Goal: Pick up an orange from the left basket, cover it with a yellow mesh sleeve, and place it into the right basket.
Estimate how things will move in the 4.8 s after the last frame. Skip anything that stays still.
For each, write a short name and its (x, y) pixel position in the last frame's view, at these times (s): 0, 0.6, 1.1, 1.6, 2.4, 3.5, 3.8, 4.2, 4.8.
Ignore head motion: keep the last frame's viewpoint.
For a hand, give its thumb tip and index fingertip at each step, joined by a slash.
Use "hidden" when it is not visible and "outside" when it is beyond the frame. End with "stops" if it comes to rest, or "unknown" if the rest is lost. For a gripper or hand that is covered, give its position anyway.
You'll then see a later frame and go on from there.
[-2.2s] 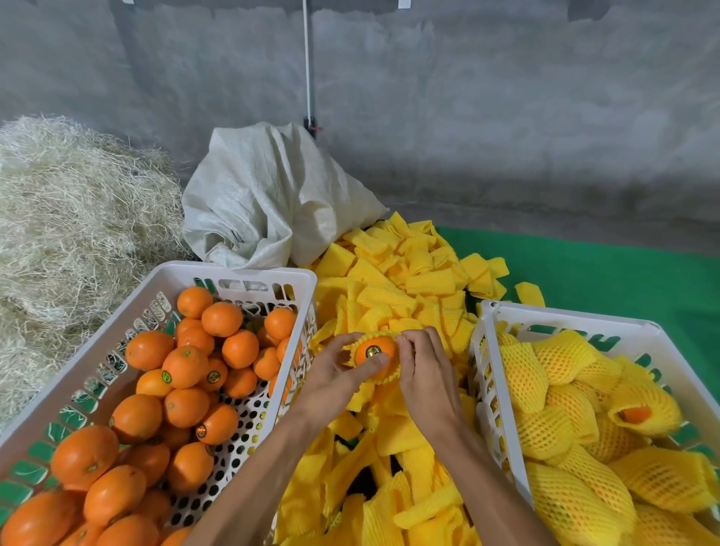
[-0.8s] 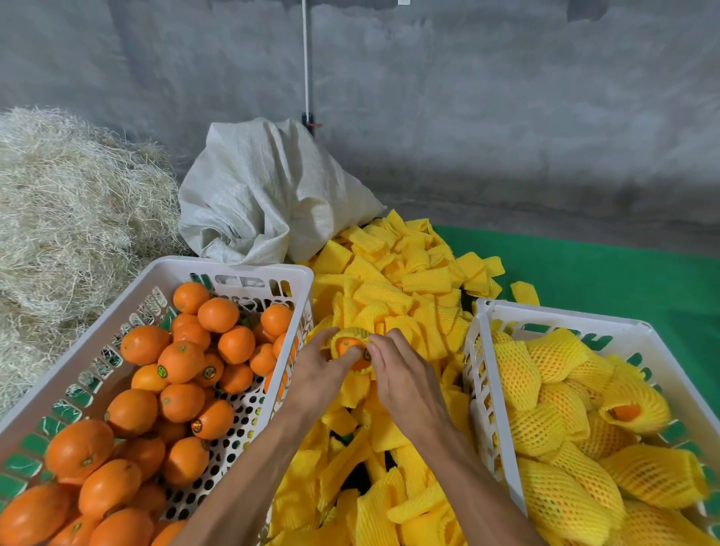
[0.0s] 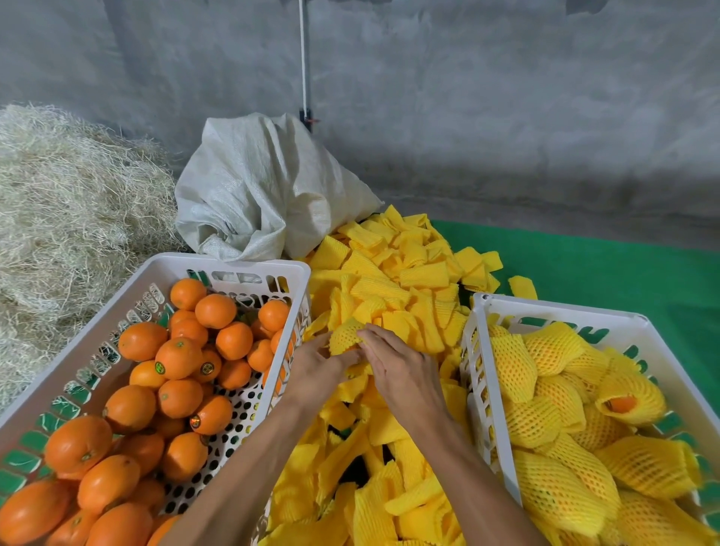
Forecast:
orange: (348, 342) (369, 325) (483, 410) (639, 526) stops
yellow mesh sleeve: (347, 337) (369, 321) (485, 407) (642, 526) stops
orange: hidden hidden hidden hidden hidden (311, 314) (370, 334) (359, 346) (348, 344)
yellow mesh sleeve: hidden hidden hidden hidden hidden (378, 320) (384, 315) (382, 330) (387, 337)
left hand: (365, 349)/(331, 327) (377, 315)/(355, 296) unknown
right hand: (368, 346)/(364, 330) (408, 328)/(401, 319) unknown

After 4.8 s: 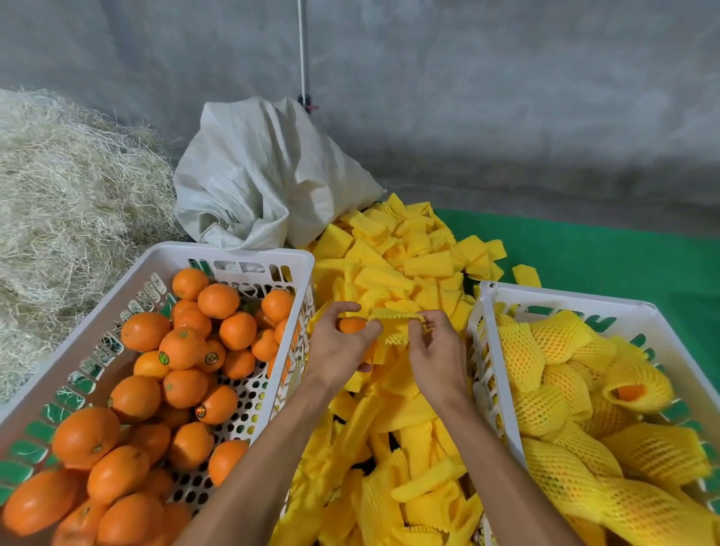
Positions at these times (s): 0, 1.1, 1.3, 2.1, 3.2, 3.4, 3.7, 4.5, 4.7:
orange: (354, 333) (388, 331) (384, 331) (373, 346) (370, 315) (381, 317) (384, 327) (384, 322) (374, 315)
yellow mesh sleeve: (394, 326) (394, 367) (394, 367) (396, 317) (381, 340) (387, 293) (389, 301) stops
left hand: (379, 322)/(367, 309) (376, 305)/(388, 324) (378, 305)/(386, 322) (373, 317)/(367, 334) (377, 305)/(367, 301) (393, 326)/(376, 293) (393, 338)/(384, 302) (396, 326)/(376, 304) (382, 310)/(360, 304)
right hand: (411, 318)/(411, 316) (413, 340)/(407, 320) (409, 341)/(400, 333) (390, 323)/(390, 319) (388, 329)/(389, 337) (398, 327)/(406, 302) (414, 317)/(411, 306) (412, 317)/(409, 312) (412, 322)/(411, 317)

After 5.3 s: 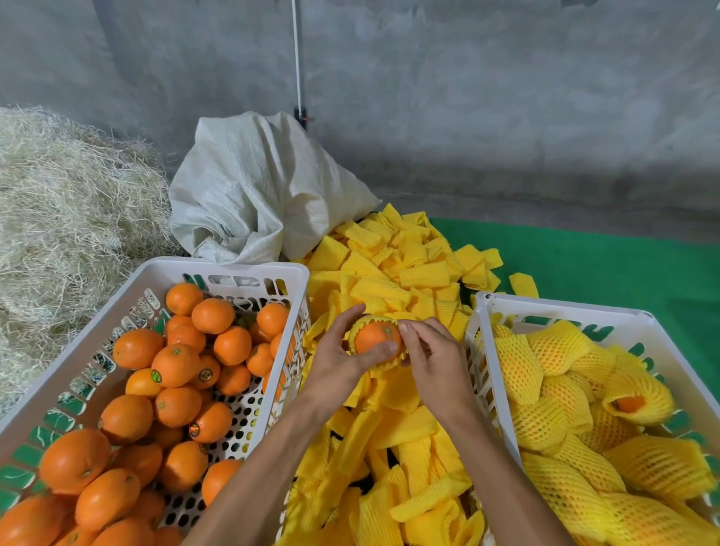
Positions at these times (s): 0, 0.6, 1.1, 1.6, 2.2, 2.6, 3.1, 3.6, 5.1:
orange: (377, 340) (369, 344) (378, 341) (380, 349) (369, 349) (375, 331) (533, 365) (605, 445) (605, 445)
yellow mesh sleeve: (377, 321) (361, 331) (381, 361) (368, 340) (367, 333) (375, 318) (532, 365) (608, 446) (608, 446)
orange: (221, 481) (221, 481) (221, 481) (221, 481) (221, 481) (221, 481) (221, 481) hidden (355, 321)
left hand: (396, 343)/(372, 304) (390, 353)/(358, 314) (392, 342)/(370, 313) (398, 365)/(380, 318) (386, 346)/(363, 321) (366, 310)/(374, 300) (581, 374)/(562, 337) (364, 333)/(371, 328) (374, 325)/(339, 291)
right hand: (407, 327)/(396, 320) (380, 338)/(389, 314) (411, 327)/(405, 324) (395, 333)/(390, 321) (391, 332)/(390, 328) (412, 330)/(403, 319) unknown

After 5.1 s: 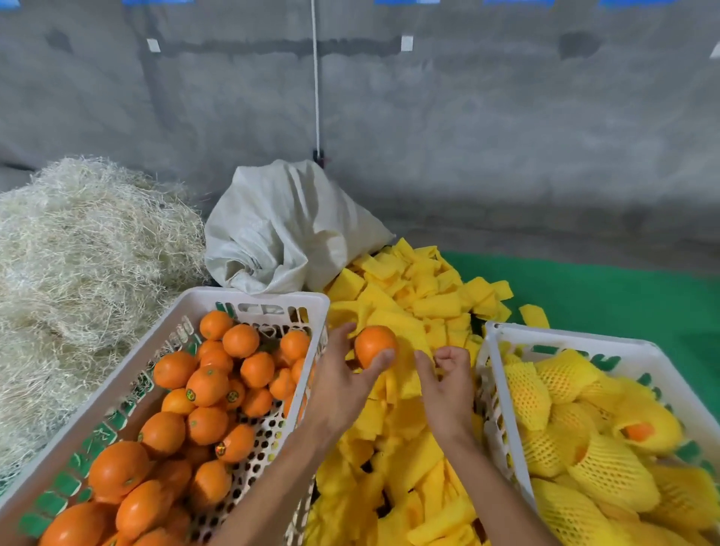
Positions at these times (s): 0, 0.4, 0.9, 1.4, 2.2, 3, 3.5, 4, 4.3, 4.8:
orange: (375, 346) (375, 351) (358, 357) (345, 364) (407, 376) (378, 360) (385, 361) (386, 375) (386, 381) (396, 373)
yellow mesh sleeve: (413, 358) (397, 339) (390, 360) (379, 377) (404, 415) (399, 377) (401, 382) (409, 368) (395, 363) (408, 357)
left hand: (391, 350)/(359, 319) (373, 339)/(376, 324) (386, 360)/(363, 339) (374, 358)/(354, 352) (419, 380)/(414, 368) (399, 361)/(378, 347) (393, 356)/(375, 343) (412, 394)/(388, 362) (406, 401)/(381, 343) (407, 367)/(396, 339)
right hand: (419, 351)/(432, 356) (393, 364)/(410, 332) (404, 363)/(402, 368) (397, 372)/(380, 362) (396, 387)/(399, 366) (405, 365)/(406, 367) (409, 360)/(412, 369) (406, 359)/(405, 359) (395, 364)/(392, 349) (419, 353)/(411, 355)

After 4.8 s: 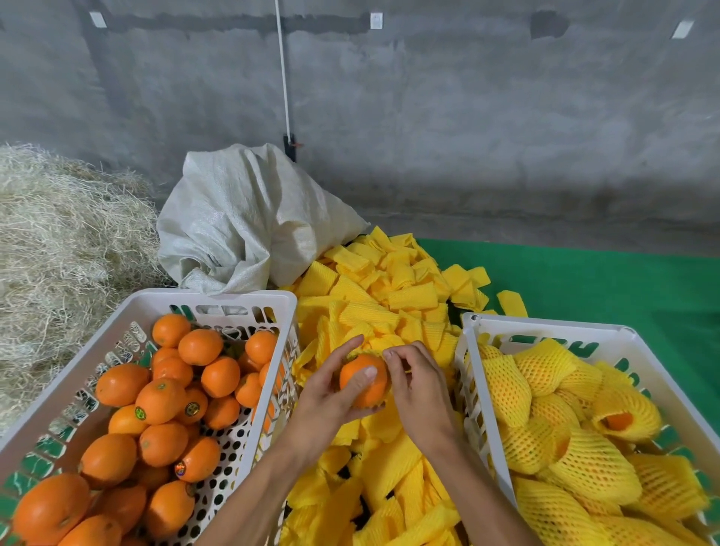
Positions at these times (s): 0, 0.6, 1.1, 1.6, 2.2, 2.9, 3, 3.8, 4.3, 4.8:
orange: (364, 379) (364, 370) (364, 363) (360, 364) (359, 370) (352, 370) (356, 375) (356, 365) (356, 368) (340, 363)
yellow mesh sleeve: (379, 358) (381, 368) (371, 387) (360, 341) (357, 352) (350, 353) (356, 358) (354, 348) (351, 358) (356, 365)
left hand: (377, 371)/(365, 339) (370, 370)/(366, 360) (365, 354)/(357, 347) (368, 358)/(354, 346) (379, 384)/(364, 337) (375, 374)/(345, 346) (374, 386)/(349, 341) (375, 367)/(340, 348) (375, 375)/(348, 335) (346, 357)/(327, 339)
right hand: (390, 354)/(383, 356) (395, 347)/(387, 355) (390, 351)/(383, 337) (394, 351)/(386, 346) (381, 350)/(377, 335) (373, 356)/(375, 349) (358, 371)/(363, 341) (388, 354)/(382, 351) (370, 363)/(368, 343) (389, 349)/(384, 337)

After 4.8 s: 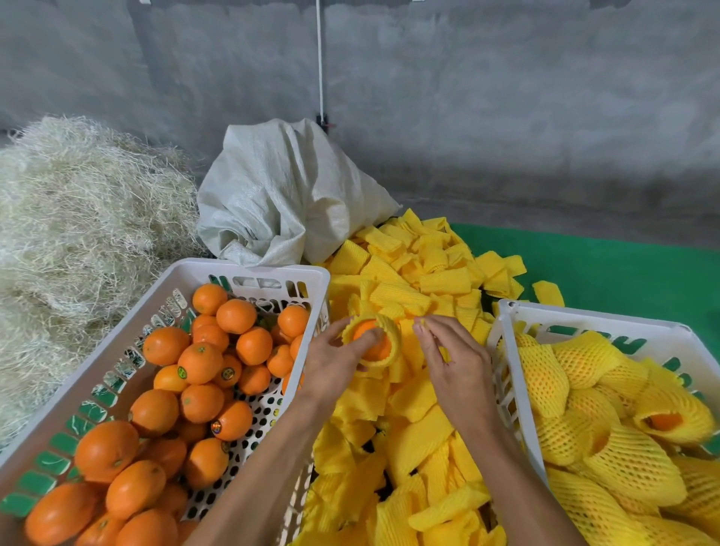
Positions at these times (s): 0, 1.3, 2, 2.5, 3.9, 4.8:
orange: (370, 340) (379, 343) (386, 344) (412, 345) (597, 392) (597, 392)
yellow mesh sleeve: (386, 343) (382, 328) (386, 340) (412, 342) (598, 391) (598, 391)
left hand: (378, 334)/(359, 316) (396, 338)/(381, 310) (350, 329)/(368, 329) (395, 327)/(400, 327) (376, 341)/(381, 335) (250, 422)/(248, 396)
right hand: (424, 328)/(419, 317) (401, 340)/(398, 325) (382, 352)/(401, 309) (416, 330)/(431, 317) (408, 366)/(406, 366) (354, 437)/(362, 416)

